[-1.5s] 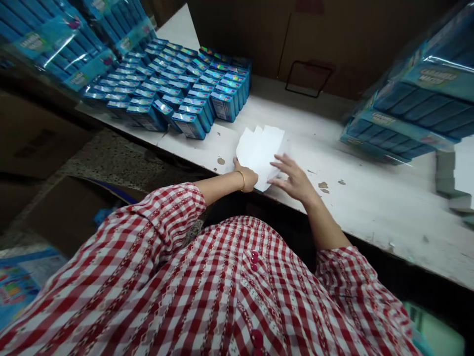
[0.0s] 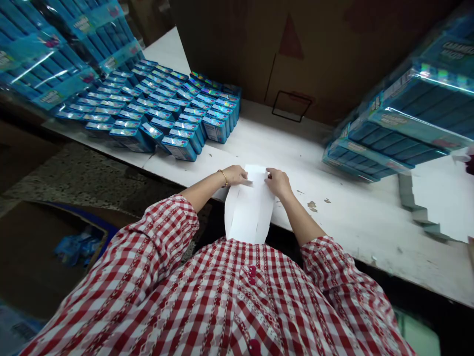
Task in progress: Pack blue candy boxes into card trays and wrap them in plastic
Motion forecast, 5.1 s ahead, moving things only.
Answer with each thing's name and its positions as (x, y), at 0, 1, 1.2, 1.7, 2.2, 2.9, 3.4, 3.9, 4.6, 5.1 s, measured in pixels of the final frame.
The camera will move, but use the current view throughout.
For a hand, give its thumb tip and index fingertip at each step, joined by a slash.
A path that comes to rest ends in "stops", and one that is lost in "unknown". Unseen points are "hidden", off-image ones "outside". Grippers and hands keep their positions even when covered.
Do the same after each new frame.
blue and white card tray: (250, 206) (248, 210) (248, 212) (248, 212) (258, 183) (260, 184) (256, 189) (254, 191) (259, 185) (254, 187)
left hand: (243, 183)/(247, 183) (248, 182)/(246, 179) (248, 185)/(248, 179) (247, 181)/(247, 179) (250, 212)/(254, 194) (250, 199)/(244, 196) unknown
right hand: (268, 180)/(264, 171) (260, 184)/(261, 182) (257, 179)/(260, 185) (251, 186)/(249, 182) (286, 186)/(288, 183) (263, 203)/(267, 201) (278, 181)/(271, 179) (271, 183)/(267, 182) (267, 182)/(276, 169) (265, 173)/(267, 164)

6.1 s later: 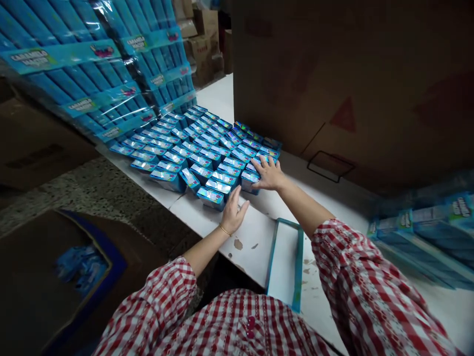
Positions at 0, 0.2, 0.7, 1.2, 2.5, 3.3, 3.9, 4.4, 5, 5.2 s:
blue and white card tray: (286, 264) (286, 264) (286, 264) (286, 264) (286, 264) (297, 281) (296, 277) (295, 274) (298, 285) (308, 296)
bunch of four blue candy boxes: (256, 174) (260, 175) (262, 175) (264, 178) (308, 248) (303, 251) (298, 247) (304, 247) stops
pair of blue candy boxes: (270, 147) (270, 147) (270, 147) (270, 147) (270, 147) (270, 147) (272, 159) (335, 355) (297, 294) (307, 311)
left hand: (247, 201)/(241, 185) (250, 190)/(245, 174) (253, 166)/(254, 158) (252, 167)/(257, 160) (300, 246)/(299, 225) (301, 287)/(291, 235) (291, 277)/(286, 236) (289, 305)/(280, 265) (278, 298)/(277, 272) (279, 270)/(276, 245)
right hand: (251, 187)/(251, 160) (258, 191)/(255, 162) (257, 170)/(258, 154) (279, 171)/(278, 161) (328, 253)/(332, 228) (286, 214)/(288, 186) (266, 161)/(274, 139) outside/(374, 338) (282, 305)/(285, 269) (311, 319)/(320, 273)

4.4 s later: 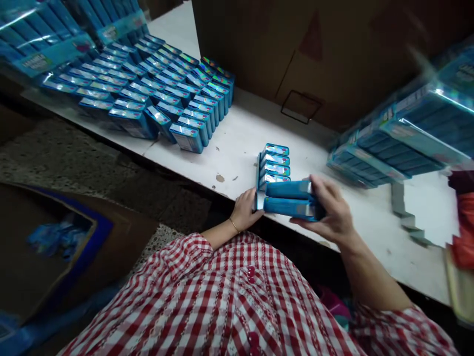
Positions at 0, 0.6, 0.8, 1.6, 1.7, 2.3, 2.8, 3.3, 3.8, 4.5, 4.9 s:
blue and white card tray: (270, 188) (271, 190) (277, 189) (296, 196) (295, 196) (284, 195) stops
bunch of four blue candy boxes: (275, 165) (275, 165) (275, 165) (294, 174) stops
pair of blue candy boxes: (290, 199) (269, 195) (276, 198) (284, 205) (282, 204) (285, 209) stops
clear plastic bag: hidden hidden hidden hidden outside (343, 239) (323, 160) (320, 184) (298, 158) (302, 100) (289, 141)
left hand: (265, 208)/(257, 186) (257, 207)/(255, 190) (256, 182)/(253, 167) (292, 176)/(289, 174) (291, 177)/(289, 176) (344, 220)/(354, 191) (311, 186)/(306, 179) (296, 185)/(295, 177) (272, 150)/(273, 143) (276, 128)/(276, 126) (269, 149)/(268, 145)
right hand: (292, 216)/(313, 171) (259, 207)/(260, 178) (279, 203)/(286, 171) unknown

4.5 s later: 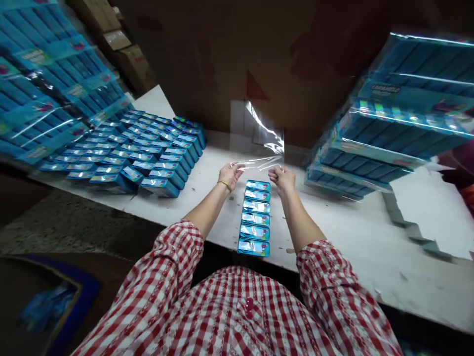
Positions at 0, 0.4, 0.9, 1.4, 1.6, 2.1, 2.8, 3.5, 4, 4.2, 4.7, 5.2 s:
blue and white card tray: (255, 223) (255, 223) (255, 223) (255, 223) (255, 223) (255, 223) (255, 223) (255, 223) (255, 223) (244, 236) (244, 211) (244, 211)
bunch of four blue candy boxes: (256, 204) (256, 204) (256, 204) (256, 204) (256, 204) (256, 204) (256, 204) (256, 204) (256, 204) (247, 215) (245, 193) (245, 193)
pair of blue candy boxes: (254, 240) (254, 240) (254, 240) (254, 240) (254, 240) (254, 240) (254, 240) (254, 240) (254, 240) (242, 256) (242, 223) (242, 223)
clear plastic bag: (257, 136) (263, 173) (259, 184) (265, 184) (260, 187) (261, 178) (261, 179) (254, 181) (247, 214) (245, 224) (245, 205) (246, 201)
left hand: (241, 163)/(241, 161) (243, 181)/(242, 177) (241, 199)/(239, 187) (242, 198)/(244, 193) (240, 204)/(244, 195) (244, 189)/(243, 193) (240, 190)/(241, 193) (234, 202)/(234, 207) (225, 246)/(221, 252) (222, 262)/(216, 267) (224, 232)/(220, 233) (223, 234)/(220, 235)
right hand: (275, 164)/(276, 168) (269, 182)/(268, 187) (270, 197)/(275, 190) (269, 199)/(273, 194) (268, 209)/(272, 201) (273, 193)/(271, 191) (270, 203)/(267, 201) (265, 210)/(265, 216) (264, 252)/(266, 260) (264, 265)/(268, 275) (246, 254)/(243, 255) (235, 252)/(231, 252)

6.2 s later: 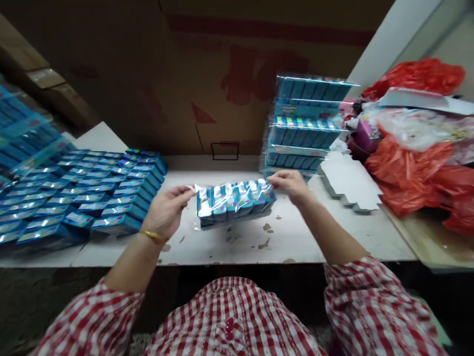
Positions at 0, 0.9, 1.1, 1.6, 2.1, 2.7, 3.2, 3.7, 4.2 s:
blue and white card tray: (236, 213) (273, 128) stops
bunch of four blue candy boxes: (249, 196) (318, 104) (318, 104) (318, 104) (318, 104) hidden hidden hidden hidden
pair of blue candy boxes: (212, 205) (285, 103) (285, 103) (285, 103) (285, 103) hidden hidden hidden hidden
clear plastic bag: (235, 203) (298, 106) stops
blue and white card tray: hidden (364, 164) (361, 173) (364, 188) (196, 228) (195, 244) (191, 244) (192, 238) (189, 241)
left hand: (198, 191)/(195, 189) (274, 88)/(267, 87) (264, 143)/(256, 137) (243, 220)/(243, 218) (191, 245)/(178, 231) (185, 264)/(189, 264) (188, 262)/(186, 268) (199, 255)/(199, 256) (203, 253)/(202, 252)

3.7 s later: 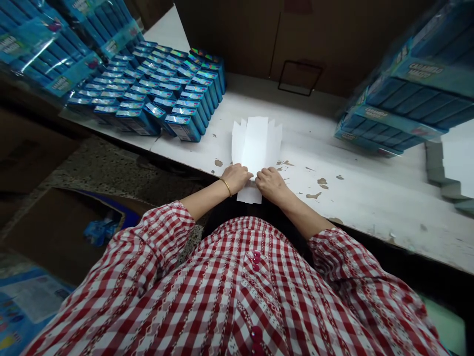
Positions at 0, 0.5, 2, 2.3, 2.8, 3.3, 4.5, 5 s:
blue and white card tray: (256, 156) (255, 155) (254, 153) (252, 152) (253, 178) (255, 178) (257, 185) (256, 184)
left hand: (248, 180)/(247, 182) (253, 179)/(250, 179) (255, 192)/(252, 185) (233, 133)/(229, 125) (240, 154)/(241, 147) (249, 154)/(248, 160) (250, 154)/(247, 162) (252, 156)/(251, 158)
right hand: (257, 179)/(257, 183) (258, 197)/(254, 189) (267, 169)/(266, 159) (247, 163)/(245, 159) (254, 166)/(244, 163) (266, 152)/(262, 144) (256, 156)/(258, 160) (262, 155)/(256, 156)

